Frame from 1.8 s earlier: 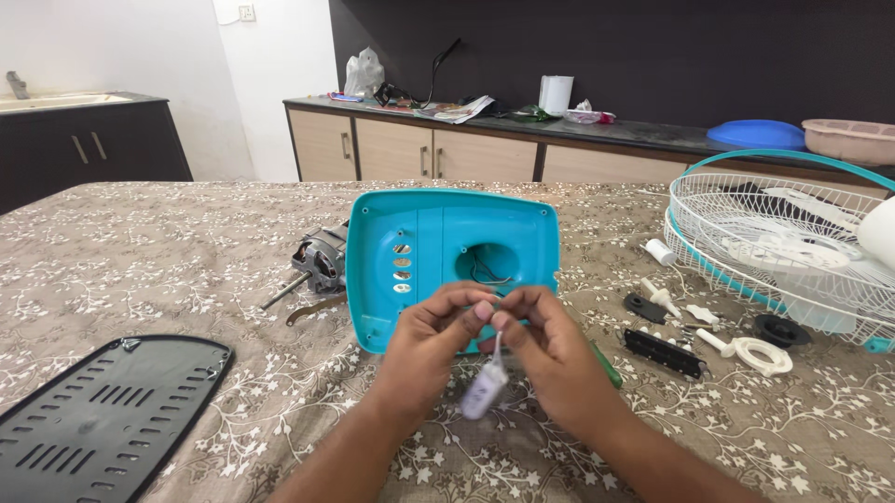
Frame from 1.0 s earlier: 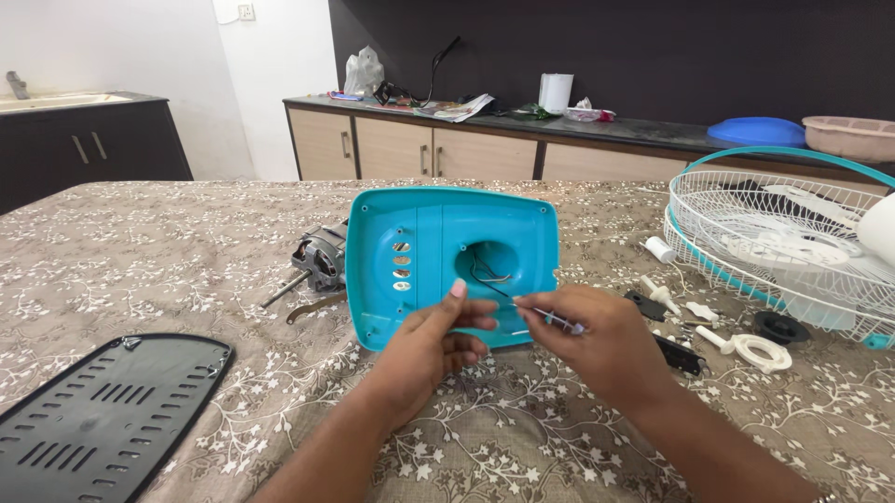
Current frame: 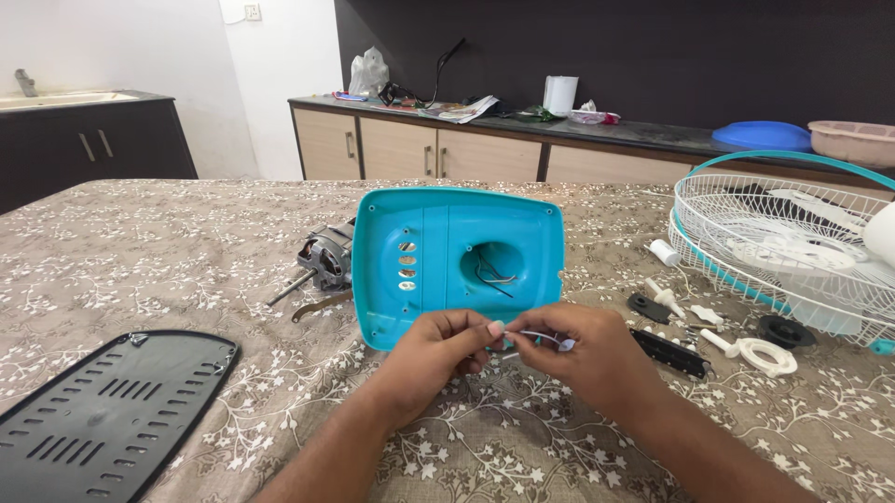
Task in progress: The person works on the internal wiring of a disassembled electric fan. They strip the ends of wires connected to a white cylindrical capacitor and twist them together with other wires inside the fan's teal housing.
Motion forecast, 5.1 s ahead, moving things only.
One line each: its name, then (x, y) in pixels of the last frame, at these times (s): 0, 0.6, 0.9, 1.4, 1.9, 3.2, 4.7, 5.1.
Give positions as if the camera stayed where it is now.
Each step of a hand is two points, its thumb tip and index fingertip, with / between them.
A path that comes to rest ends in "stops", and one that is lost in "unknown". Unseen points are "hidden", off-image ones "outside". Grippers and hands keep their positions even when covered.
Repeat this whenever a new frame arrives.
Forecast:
white cylindrical capacitor with leads: (564, 344) (565, 329) (560, 339) (558, 400) (563, 338) (558, 340) (550, 340) (567, 398)
left hand: (494, 328)/(500, 343) (464, 298)/(495, 332) (492, 328)/(500, 350) (483, 311)/(487, 308) (499, 338)/(502, 350) (495, 335)/(500, 341) (491, 331)/(490, 337) (472, 301)/(484, 321)
right hand: (519, 347)/(516, 331) (523, 331)/(520, 324) (512, 347)/(510, 332) (519, 320)/(529, 337) (517, 349)/(516, 330) (515, 352)/(513, 330) (509, 342)/(510, 342) (512, 330)/(506, 337)

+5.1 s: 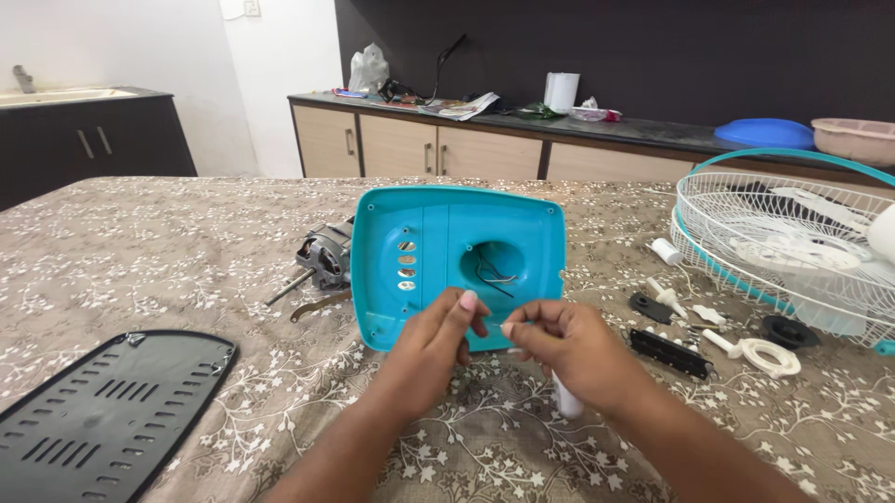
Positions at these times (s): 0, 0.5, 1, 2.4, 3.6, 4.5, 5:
white cylindrical capacitor with leads: (568, 397) (549, 339) hidden (560, 409) (574, 399) (583, 407) (549, 358)
left hand: (471, 299)/(484, 320) (490, 329)/(489, 338) (474, 301)/(494, 331) (488, 329)/(488, 327) (477, 311)/(481, 321) (491, 331)/(491, 314) (501, 322)/(505, 319)
right hand: (512, 328)/(506, 336) (505, 343)/(513, 343) (513, 319)/(512, 322) (510, 325)/(502, 350) (520, 329)/(515, 342) (524, 331)/(530, 351) (520, 309)/(518, 305)

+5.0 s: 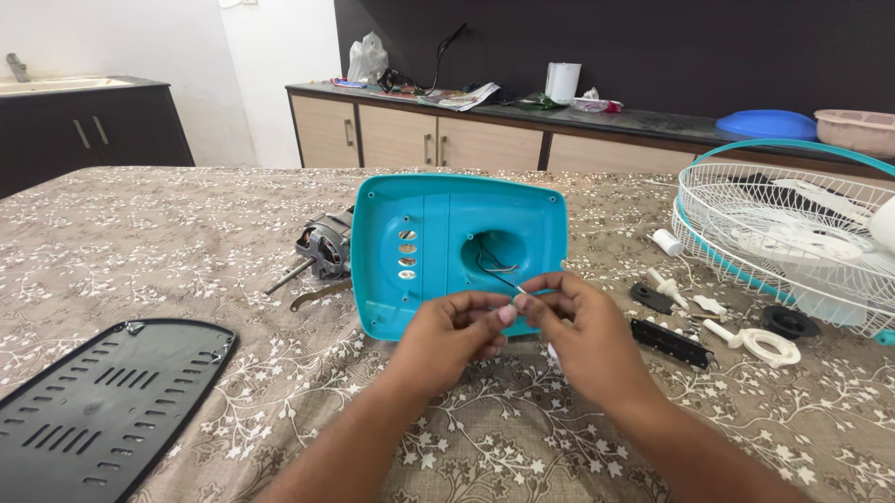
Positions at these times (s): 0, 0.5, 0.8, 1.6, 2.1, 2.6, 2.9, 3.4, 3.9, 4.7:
white cylindrical capacitor with leads: (554, 351) (549, 358) (546, 365) (563, 331) (577, 395) (562, 330) (559, 333) (574, 392) (557, 330) (575, 387)
left hand: (506, 314)/(510, 311) (502, 311)/(511, 306) (497, 303)/(504, 301) (490, 303)/(503, 331) (497, 320)/(496, 314) (482, 307)/(501, 336) (498, 325)/(503, 340) (497, 320)/(496, 318) (477, 296)/(495, 331) (491, 311)/(494, 313)
right hand: (526, 302)/(524, 297) (516, 306)/(520, 312) (512, 305)/(503, 313) (520, 338)/(522, 316) (520, 323)/(523, 342) (518, 338)/(520, 319) (516, 341)/(519, 321) (518, 323)/(514, 333) (514, 337)/(514, 318) (520, 316)/(522, 331)

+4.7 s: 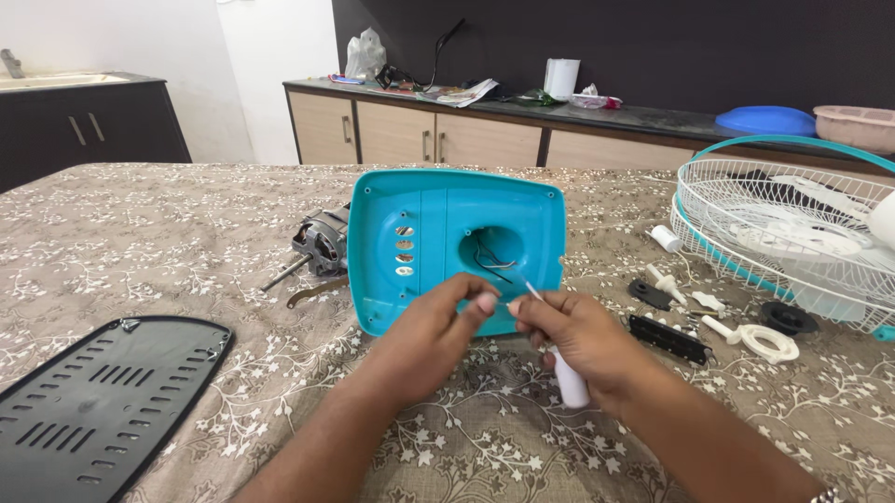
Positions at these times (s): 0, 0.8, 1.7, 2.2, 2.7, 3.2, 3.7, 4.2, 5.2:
white cylindrical capacitor with leads: (571, 379) (561, 318) (549, 323) (560, 391) (537, 272) (530, 301) (538, 359) (540, 311) (530, 310)
left hand: (486, 302)/(489, 305) (494, 319)/(496, 325) (485, 305)/(489, 330) (491, 315)/(487, 309) (483, 248)/(493, 274) (487, 264)/(480, 276) (488, 290)/(490, 283) (469, 281)/(483, 309) (460, 279)/(474, 308)
right hand: (516, 308)/(518, 323) (517, 329)/(515, 308) (510, 329)/(509, 322) (511, 318)/(510, 329) (497, 261)/(495, 264) (493, 288)/(495, 280) (505, 290)/(517, 307) (501, 311)/(502, 297) (490, 307)/(488, 310)

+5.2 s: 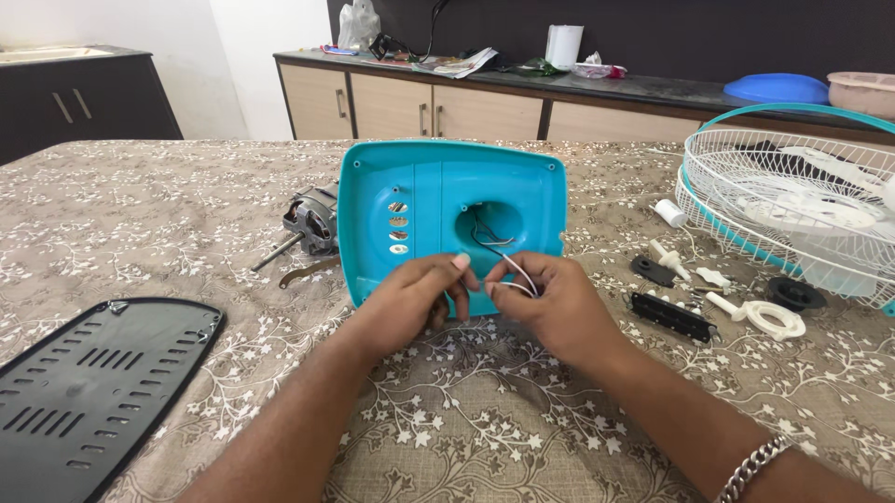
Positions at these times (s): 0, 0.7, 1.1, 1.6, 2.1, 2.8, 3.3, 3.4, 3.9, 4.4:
white cylindrical capacitor with leads: (534, 291) (545, 355) (547, 285) (541, 292) (560, 353) (537, 294) (547, 342) (541, 347) (570, 336) (575, 366)
left hand: (460, 258)/(475, 289) (475, 283)/(475, 277) (467, 261)/(480, 290) (479, 284)/(484, 296) (470, 298)/(472, 292) (478, 280)/(480, 300) (476, 275)/(475, 276) (476, 273)/(473, 272) (406, 203)/(376, 188) (471, 223)/(462, 209)
right hand: (491, 288)/(490, 291) (499, 285)/(499, 297) (502, 282)/(504, 280) (494, 295)/(496, 286) (489, 296)/(510, 309) (494, 297)/(495, 287) (500, 272)/(504, 289) (503, 266)/(504, 281) (526, 275)/(504, 281) (520, 319)/(533, 307)

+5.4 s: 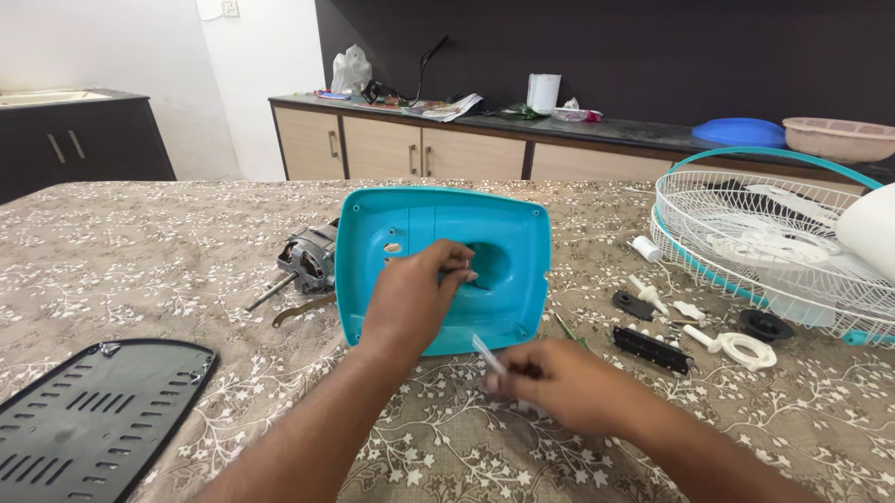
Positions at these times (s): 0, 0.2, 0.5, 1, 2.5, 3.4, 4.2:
white cylindrical capacitor with leads: (503, 374) (552, 361) (551, 332) (505, 375) stops
bundle of thin fan wires: (473, 268) (470, 279) (471, 274) (462, 276) (446, 275) (441, 280) (455, 271)
left hand: (471, 273)/(469, 255) (466, 275)/(464, 260) (459, 275)/(455, 261) (452, 286)/(445, 258) (446, 289)/(416, 253) (440, 291)/(409, 252) (444, 290)/(419, 262)
right hand: (487, 386)/(494, 394) (522, 299)/(497, 320) (511, 274)/(500, 278) (470, 373)/(481, 339) (457, 281)/(453, 271) (451, 283)/(445, 277) (462, 272)/(461, 262)

